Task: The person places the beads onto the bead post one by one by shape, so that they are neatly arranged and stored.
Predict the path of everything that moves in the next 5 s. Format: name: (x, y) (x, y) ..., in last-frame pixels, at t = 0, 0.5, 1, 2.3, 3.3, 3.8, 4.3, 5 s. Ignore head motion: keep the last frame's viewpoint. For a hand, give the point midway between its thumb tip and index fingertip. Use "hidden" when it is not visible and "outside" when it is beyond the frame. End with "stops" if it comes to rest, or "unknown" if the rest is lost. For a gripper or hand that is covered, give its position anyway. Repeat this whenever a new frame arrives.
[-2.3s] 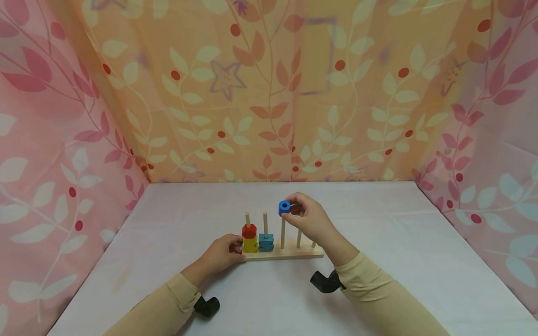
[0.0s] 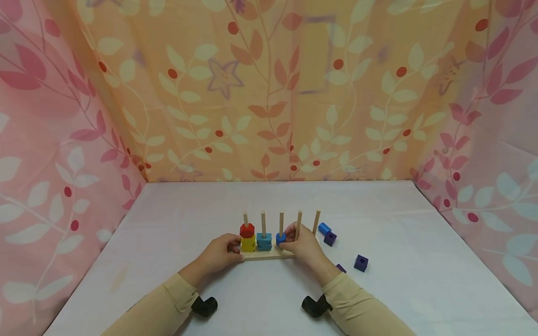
blue cylindrical bead: (324, 229) (324, 229) (324, 229) (324, 229) (324, 228) (326, 222) (327, 207) (314, 198)
right hand: (282, 242) (282, 241) (287, 228) (324, 209) (323, 228) (323, 224) (324, 207) (311, 198)

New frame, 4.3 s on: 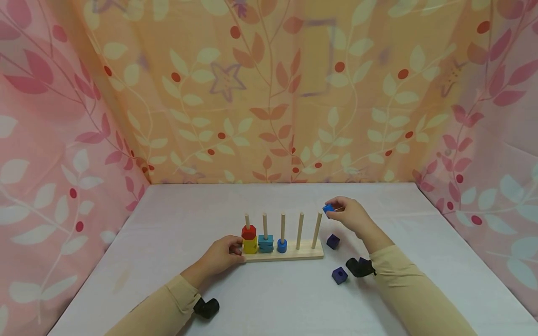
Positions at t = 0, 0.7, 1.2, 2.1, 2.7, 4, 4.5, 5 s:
blue cylindrical bead: (329, 209) (315, 200) (294, 205) (284, 211) (283, 221) (282, 238) stops
right hand: (326, 209) (312, 200) (291, 205) (280, 211) (284, 216) (283, 239) (285, 232) (294, 221)

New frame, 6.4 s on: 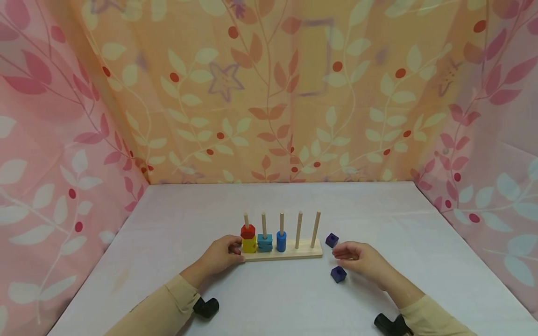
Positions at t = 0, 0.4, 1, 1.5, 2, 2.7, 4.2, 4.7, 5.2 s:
purple cube bead: (338, 273) (338, 273) (339, 273) (338, 253) (336, 212) (306, 204) (300, 220) (299, 230) (298, 239)
right hand: (335, 258) (333, 275) (338, 277) (335, 253) (334, 214) (306, 205) (301, 220) (299, 232) (299, 241)

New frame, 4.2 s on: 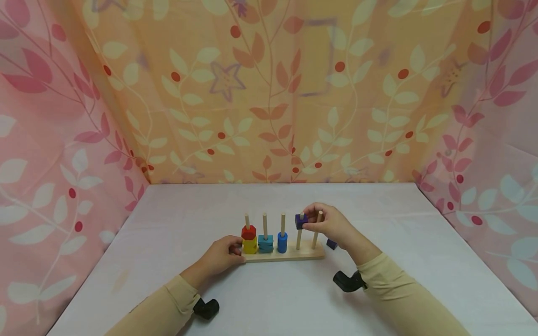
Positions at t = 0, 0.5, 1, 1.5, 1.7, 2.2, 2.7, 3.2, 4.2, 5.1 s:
purple cube bead: (301, 221) (300, 232) (299, 240) (298, 245) stops
purple cube bead: (367, 265) (367, 265) (367, 265) (367, 265) (367, 265) (367, 265) (367, 265) (367, 265) (368, 265) (348, 224)
right hand: (302, 221) (301, 233) (300, 242) (301, 246) (301, 245) (315, 235) (345, 237) (362, 252) (367, 267) (348, 224)

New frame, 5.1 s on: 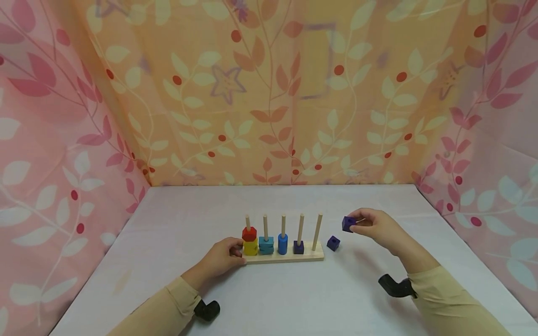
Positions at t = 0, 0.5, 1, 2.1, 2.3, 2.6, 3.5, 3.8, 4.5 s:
purple cube bead: (348, 224) (328, 204) (309, 205) (302, 218) (302, 221) (301, 224) (299, 239) stops
right hand: (348, 225) (327, 206) (309, 207) (302, 220) (302, 222) (301, 225) (300, 241) (300, 243) (308, 237)

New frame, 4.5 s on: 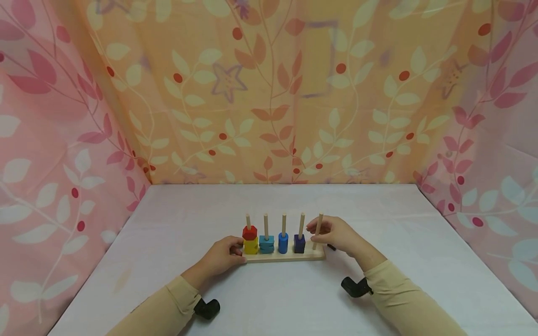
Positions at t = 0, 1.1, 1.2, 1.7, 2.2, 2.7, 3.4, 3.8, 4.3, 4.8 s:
purple cube bead: (332, 246) (332, 246) (333, 243) (334, 245) (334, 221) (326, 200) (308, 208) (305, 211) (303, 220) hidden
right hand: (309, 236) (332, 241) (332, 243) (334, 246) (332, 222) (325, 202) (306, 210) (302, 212) (302, 219) unknown

